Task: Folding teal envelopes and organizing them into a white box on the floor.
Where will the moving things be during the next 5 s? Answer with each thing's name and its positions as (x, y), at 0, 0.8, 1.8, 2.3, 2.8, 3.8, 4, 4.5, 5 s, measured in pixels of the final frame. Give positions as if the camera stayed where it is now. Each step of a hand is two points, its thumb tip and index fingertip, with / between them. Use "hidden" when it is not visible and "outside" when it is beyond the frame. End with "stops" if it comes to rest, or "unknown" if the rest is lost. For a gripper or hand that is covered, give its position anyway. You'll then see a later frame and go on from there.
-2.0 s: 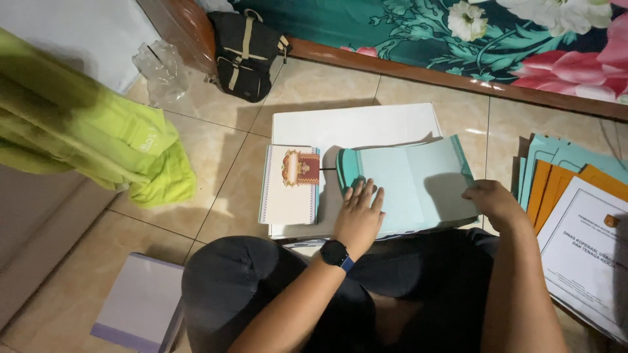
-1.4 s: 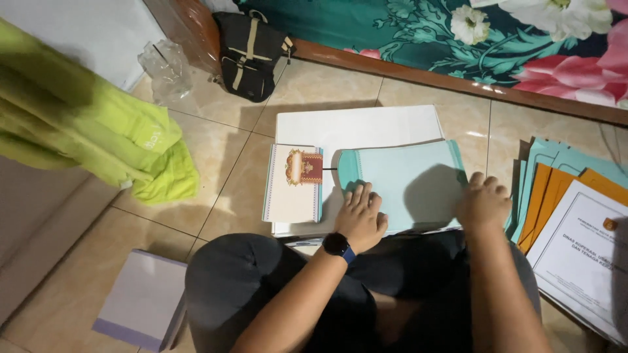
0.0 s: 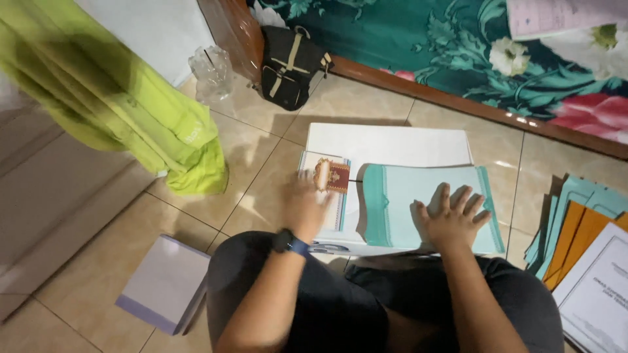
teal and cream folding envelope: (323, 189) (390, 190) (447, 186) (438, 206) stops
teal and cream folding envelope: hidden hidden (319, 192) (319, 192) (319, 192) (315, 194) (320, 196) (388, 193) (384, 178)
left hand: (332, 193)/(309, 171) (348, 190)/(336, 162) (380, 206)/(373, 201) (371, 215)/(375, 204) (376, 225)/(392, 206) (313, 204)/(282, 187) (301, 182)/(293, 180) (376, 206)/(378, 193) (382, 184)/(370, 185)
right hand: (420, 202)/(449, 188) (411, 210)/(415, 181) (511, 214)/(505, 201) (499, 233)/(487, 240) (433, 229)/(433, 212) (409, 205)/(419, 184) (408, 206)/(419, 186) (403, 204)/(400, 183) (381, 233)/(367, 219)

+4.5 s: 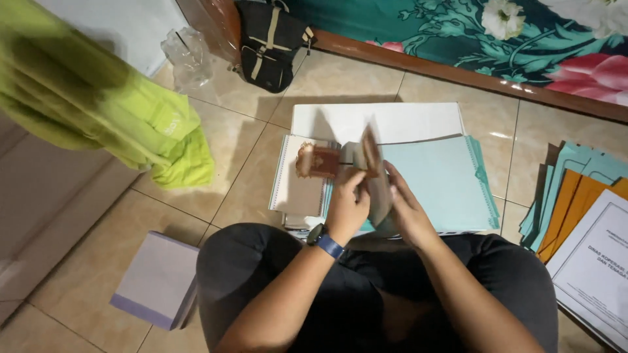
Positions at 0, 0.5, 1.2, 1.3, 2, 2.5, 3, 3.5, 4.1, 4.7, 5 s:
teal and cream folding envelope: (374, 175) (367, 160) (415, 179) (415, 183) (418, 186) (418, 186) (418, 186) (418, 186) (418, 186) (418, 186) hidden
teal and cream folding envelope: (302, 176) (302, 176) (302, 176) (302, 176) (302, 176) (302, 176) (302, 176) (322, 153) (374, 170) (402, 163) (418, 185)
left hand: (365, 188)/(366, 174) (368, 165)/(357, 166) (369, 186)/(349, 147) (370, 191)/(354, 152) (373, 201)/(386, 184) (378, 196)/(371, 174) (294, 170)/(270, 151) (294, 156)/(289, 137) (360, 182)/(367, 204) (371, 183)/(375, 173) (369, 196)/(357, 158)
right hand: (391, 184)/(389, 162) (369, 216)/(355, 203) (479, 191)/(483, 192) (482, 192)/(486, 190) (405, 188)/(408, 163) (406, 205)/(417, 181) (400, 210)/(411, 181) (391, 215)/(386, 189) (395, 201)/(383, 178) (435, 191)/(444, 155) (473, 190)/(480, 165)

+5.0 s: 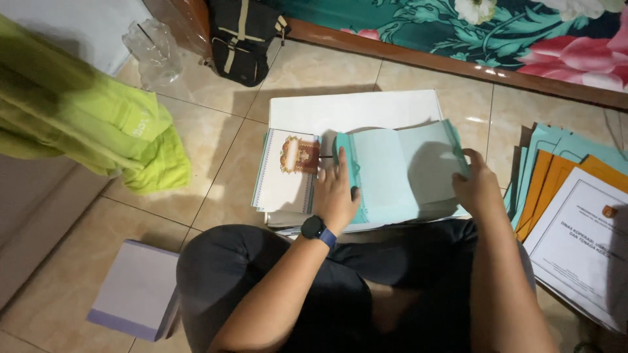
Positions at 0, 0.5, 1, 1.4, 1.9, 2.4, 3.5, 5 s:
teal and cream folding envelope: (287, 171) (287, 171) (287, 171) (287, 171) (297, 165) (370, 177) (396, 173) (429, 179)
left hand: (354, 186)/(341, 148) (368, 196)/(367, 171) (367, 193)/(352, 166) (284, 179)/(259, 166) (267, 161)/(269, 159) (354, 181)/(355, 184) (358, 187)/(359, 176) (276, 165)/(271, 166)
right hand: (455, 176)/(462, 151) (392, 173)/(394, 149) (390, 196)/(404, 172) (387, 193)/(393, 175) (386, 192)/(392, 179) (379, 186)/(369, 169) (453, 184)/(466, 157) (386, 181)/(398, 158)

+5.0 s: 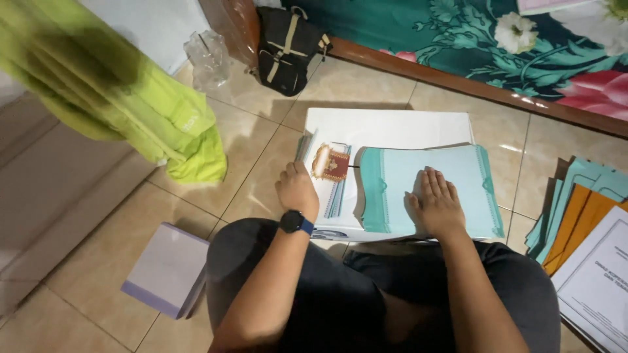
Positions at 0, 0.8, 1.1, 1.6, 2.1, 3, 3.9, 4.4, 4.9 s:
teal and cream folding envelope: (324, 174) (403, 168) (398, 163) (423, 184) (441, 188) (421, 194) stops
teal and cream folding envelope: hidden (317, 177) (317, 177) (317, 177) (317, 177) (317, 177) (322, 170) (389, 181) (403, 179)
left hand: (305, 169)/(300, 170) (397, 181)/(391, 189) (408, 191)/(386, 178) (393, 189)/(394, 185) (385, 213)/(393, 181) (340, 179)/(335, 158) (305, 176)/(293, 157) (358, 181)/(359, 167) (383, 187)/(385, 190)
right hand: (410, 195)/(424, 175) (405, 204)/(404, 166) (377, 229)/(374, 198) (422, 206)/(437, 170) (485, 197)/(496, 172) (412, 199)/(429, 179) (411, 195)/(426, 175) (389, 207)/(394, 188) (401, 204)/(404, 181)

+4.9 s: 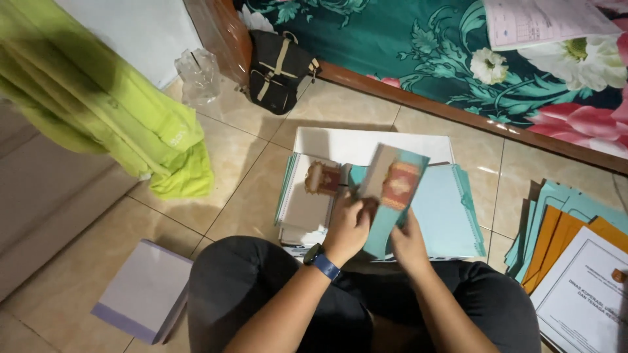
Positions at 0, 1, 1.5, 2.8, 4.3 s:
teal and cream folding envelope: (390, 199) (418, 211) (426, 209) stops
left hand: (371, 207)/(373, 210) (362, 215)/(355, 181) (388, 223)/(379, 213) (335, 218)/(302, 191) (331, 220)/(305, 197)
right hand: (388, 223)/(390, 201) (461, 212)/(473, 205) (406, 216)/(412, 198) (400, 207)/(411, 190) (402, 212)/(409, 192)

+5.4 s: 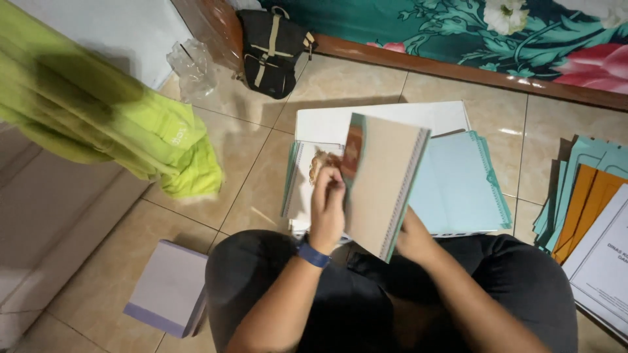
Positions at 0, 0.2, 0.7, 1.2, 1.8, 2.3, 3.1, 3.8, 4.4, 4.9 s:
teal and cream folding envelope: (383, 184) (372, 176) (382, 176) (390, 175) (430, 178) (421, 186) (428, 188) (422, 190) (439, 190) (425, 190)
left hand: (341, 183)/(340, 183) (334, 182)/(335, 182) (363, 176)/(344, 165) (372, 179)/(366, 166) (381, 189)/(359, 161) (379, 209)/(387, 185) (407, 194)/(392, 171) (384, 187)/(358, 164) (411, 157)/(412, 142) (400, 161)/(388, 140)
right hand: (389, 216)/(394, 183) (429, 195)/(421, 166) (398, 206)/(425, 162) (390, 208)/(424, 157) (485, 195)/(496, 167) (479, 202)/(490, 178) (413, 180)/(419, 155) (469, 180)/(500, 169) (426, 246)/(431, 194) (453, 231)/(470, 194)

